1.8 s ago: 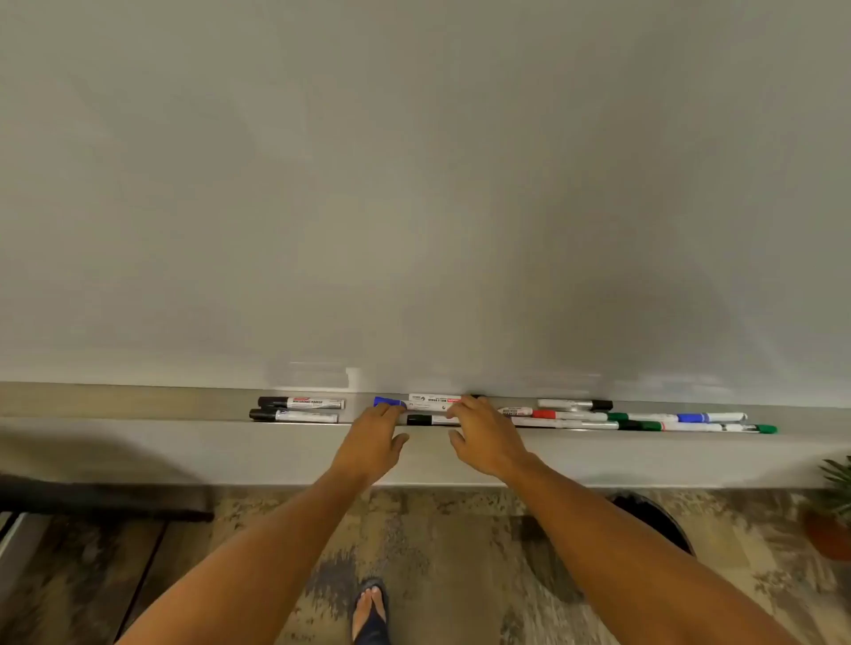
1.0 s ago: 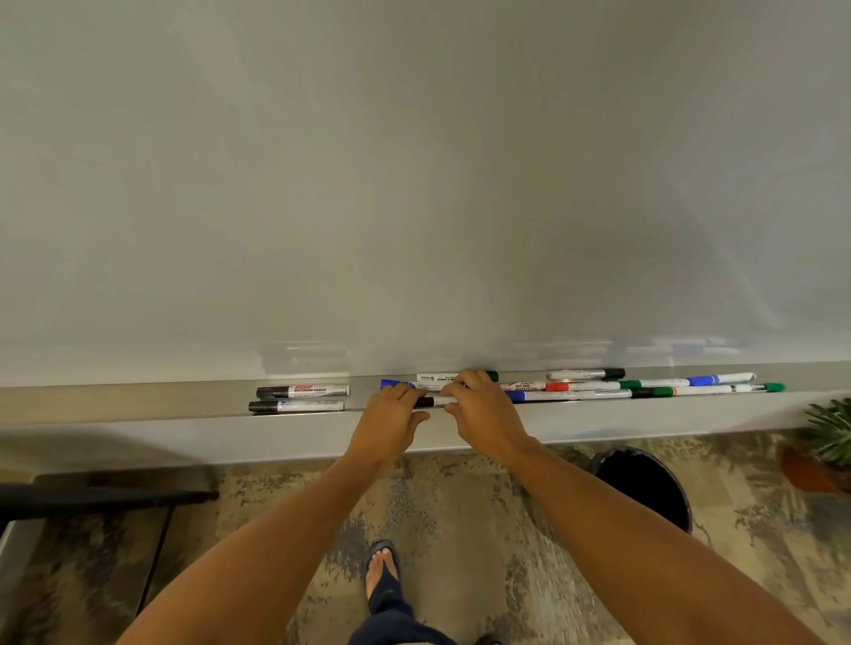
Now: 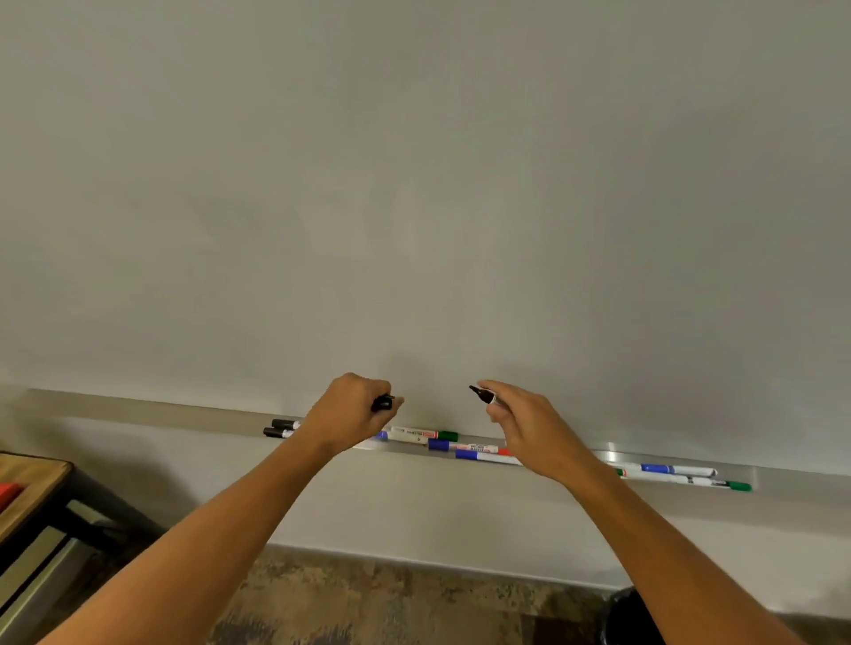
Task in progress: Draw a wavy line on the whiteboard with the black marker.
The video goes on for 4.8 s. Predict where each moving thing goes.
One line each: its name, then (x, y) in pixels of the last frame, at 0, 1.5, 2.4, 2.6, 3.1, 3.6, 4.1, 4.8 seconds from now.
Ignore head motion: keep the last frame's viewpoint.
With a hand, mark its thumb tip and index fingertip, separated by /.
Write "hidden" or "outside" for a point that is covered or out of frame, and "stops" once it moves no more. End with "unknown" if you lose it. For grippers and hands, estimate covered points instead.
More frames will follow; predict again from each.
black-capped whiteboard marker: (492, 399) outside outside (458, 6) (456, 100) (450, 169) (449, 166) (360, 328)
left hand: (399, 400)/(373, 414) outside outside outside outside outside (358, 85)/(348, 90) (329, 327)/(313, 323)
right hand: (494, 406)/(478, 382) outside outside outside (439, 88)/(447, 82) (436, 153)/(444, 153) (447, 146)/(440, 156) (382, 315)/(358, 319)

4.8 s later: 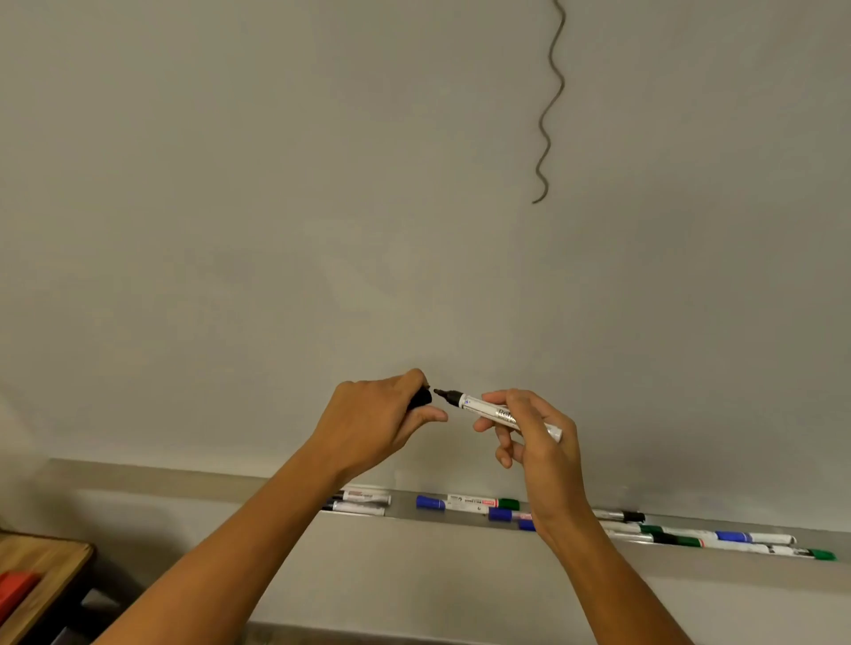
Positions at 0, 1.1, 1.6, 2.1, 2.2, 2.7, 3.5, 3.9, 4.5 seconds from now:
black-capped whiteboard marker: (500, 415) (417, 496) (338, 493) (195, 478) (181, 476) (138, 487) (128, 488) stops
left hand: (444, 407)/(413, 400) (393, 495)/(398, 497) (320, 496)/(337, 482) (182, 482)/(201, 468) (164, 484)/(188, 468) (123, 499)/(147, 481) (193, 490)/(209, 469) (307, 503)/(308, 488) (343, 518)/(349, 497)
right hand: (510, 398)/(481, 401) (415, 482)/(413, 487) (341, 489)/(347, 486) (362, 499)/(361, 495) (368, 494)/(367, 490) (354, 500)/(352, 492) (351, 506)/(351, 489) (351, 521)/(352, 500) (383, 522)/(374, 507)

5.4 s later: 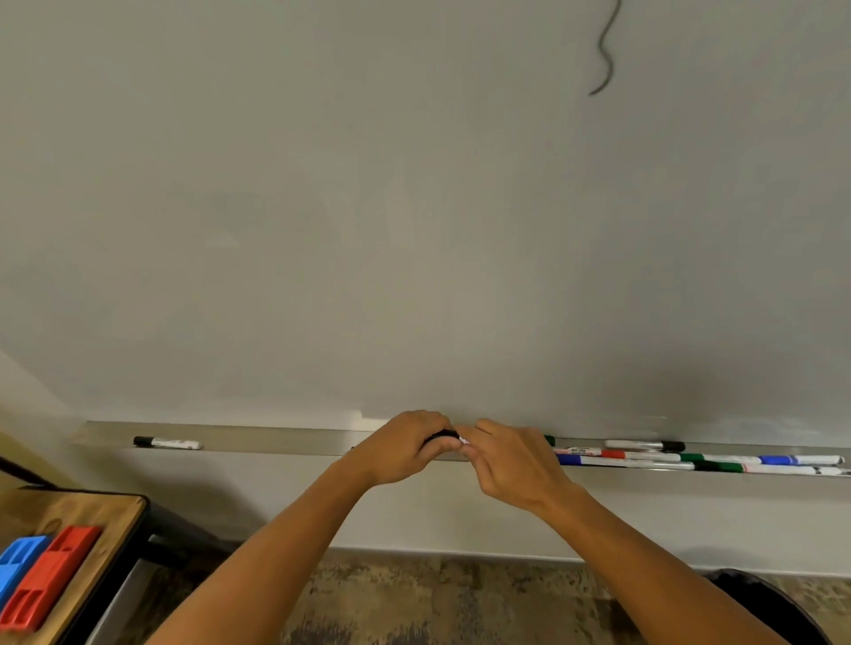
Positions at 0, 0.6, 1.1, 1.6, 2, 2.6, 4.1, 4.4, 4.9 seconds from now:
black marker with blue logo: (461, 440) (566, 373) (573, 218) (582, 32) outside outside (592, 152) (612, 156) (592, 233)
left hand: (458, 438)/(448, 447) (398, 333)/(370, 348) (409, 125)/(402, 123) outside (498, 3)/outside (497, 2)/outside (485, 10)/outside (480, 26)/outside (485, 152)/(473, 73)
right hand: (464, 448)/(458, 440) (548, 370)/(545, 363) (572, 258)/(544, 206) (520, 106)/(576, 2) outside outside (567, 127)/(567, 124) (583, 134)/(572, 131) (576, 227)/(560, 220)

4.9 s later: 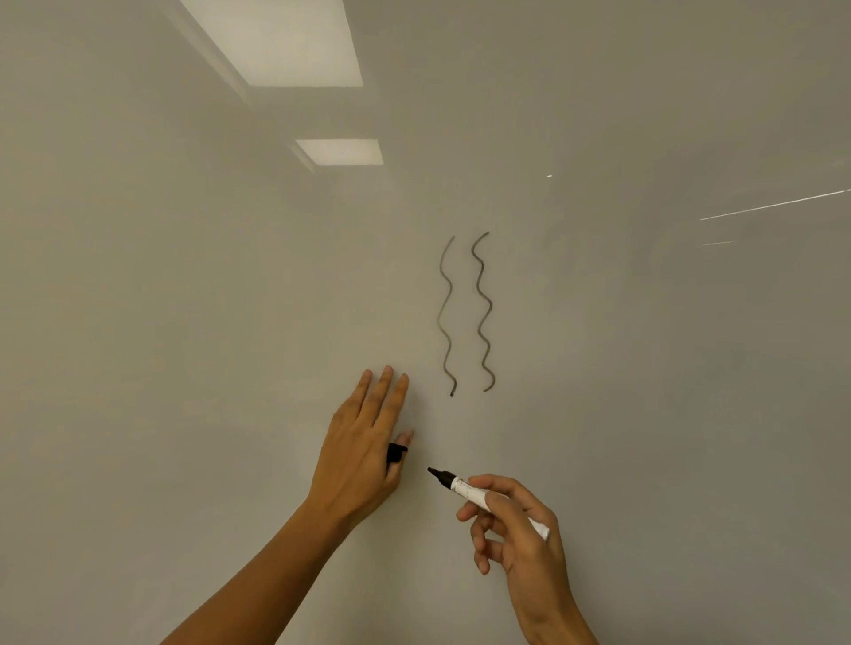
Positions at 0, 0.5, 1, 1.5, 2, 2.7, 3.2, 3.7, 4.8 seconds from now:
black marker with blue logo: (489, 503) (473, 580) (479, 644) outside outside outside outside outside outside
left hand: (410, 433)/(400, 381) (393, 549)/(406, 508) (391, 592)/(401, 553) outside/(445, 643) outside outside outside outside outside
right hand: (478, 497)/(464, 493) (470, 578)/(445, 558) (469, 634)/(449, 623) outside outside outside outside outside outside

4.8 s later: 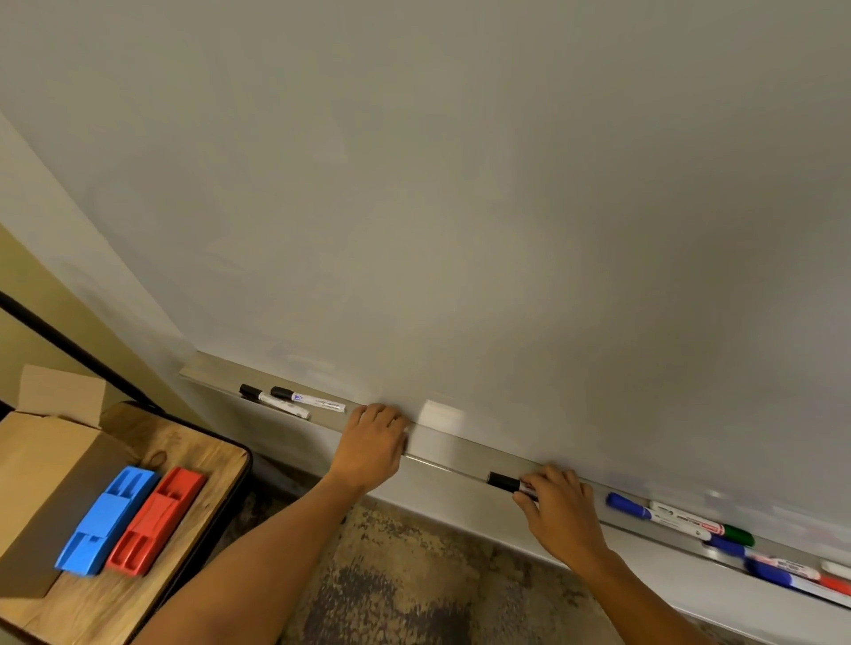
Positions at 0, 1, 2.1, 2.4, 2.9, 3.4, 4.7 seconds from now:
black marker with red logo: (519, 488) (577, 498) outside outside hidden hidden outside
left hand: (403, 437)/(404, 430) (591, 519)/(573, 509) outside unknown
right hand: (517, 491)/(519, 478) (610, 535)/(591, 510) outside outside unknown

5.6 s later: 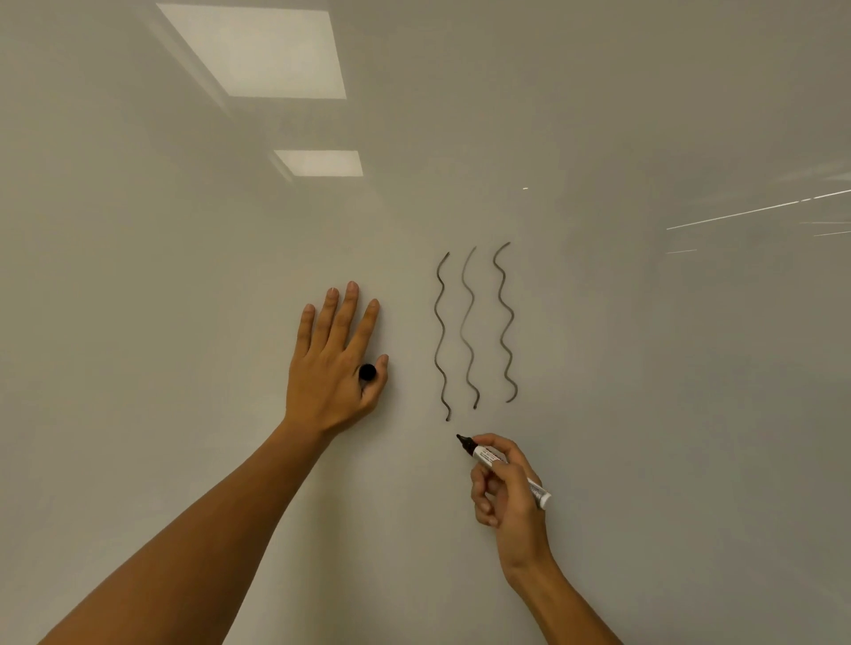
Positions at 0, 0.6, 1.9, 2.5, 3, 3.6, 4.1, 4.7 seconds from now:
black marker with red logo: (505, 471) (516, 542) outside outside outside outside outside outside
left hand: (379, 355)/(367, 300) (385, 431)/(378, 441) outside outside outside outside outside outside
right hand: (492, 465)/(474, 451) (521, 538)/(482, 528) outside outside outside outside outside outside

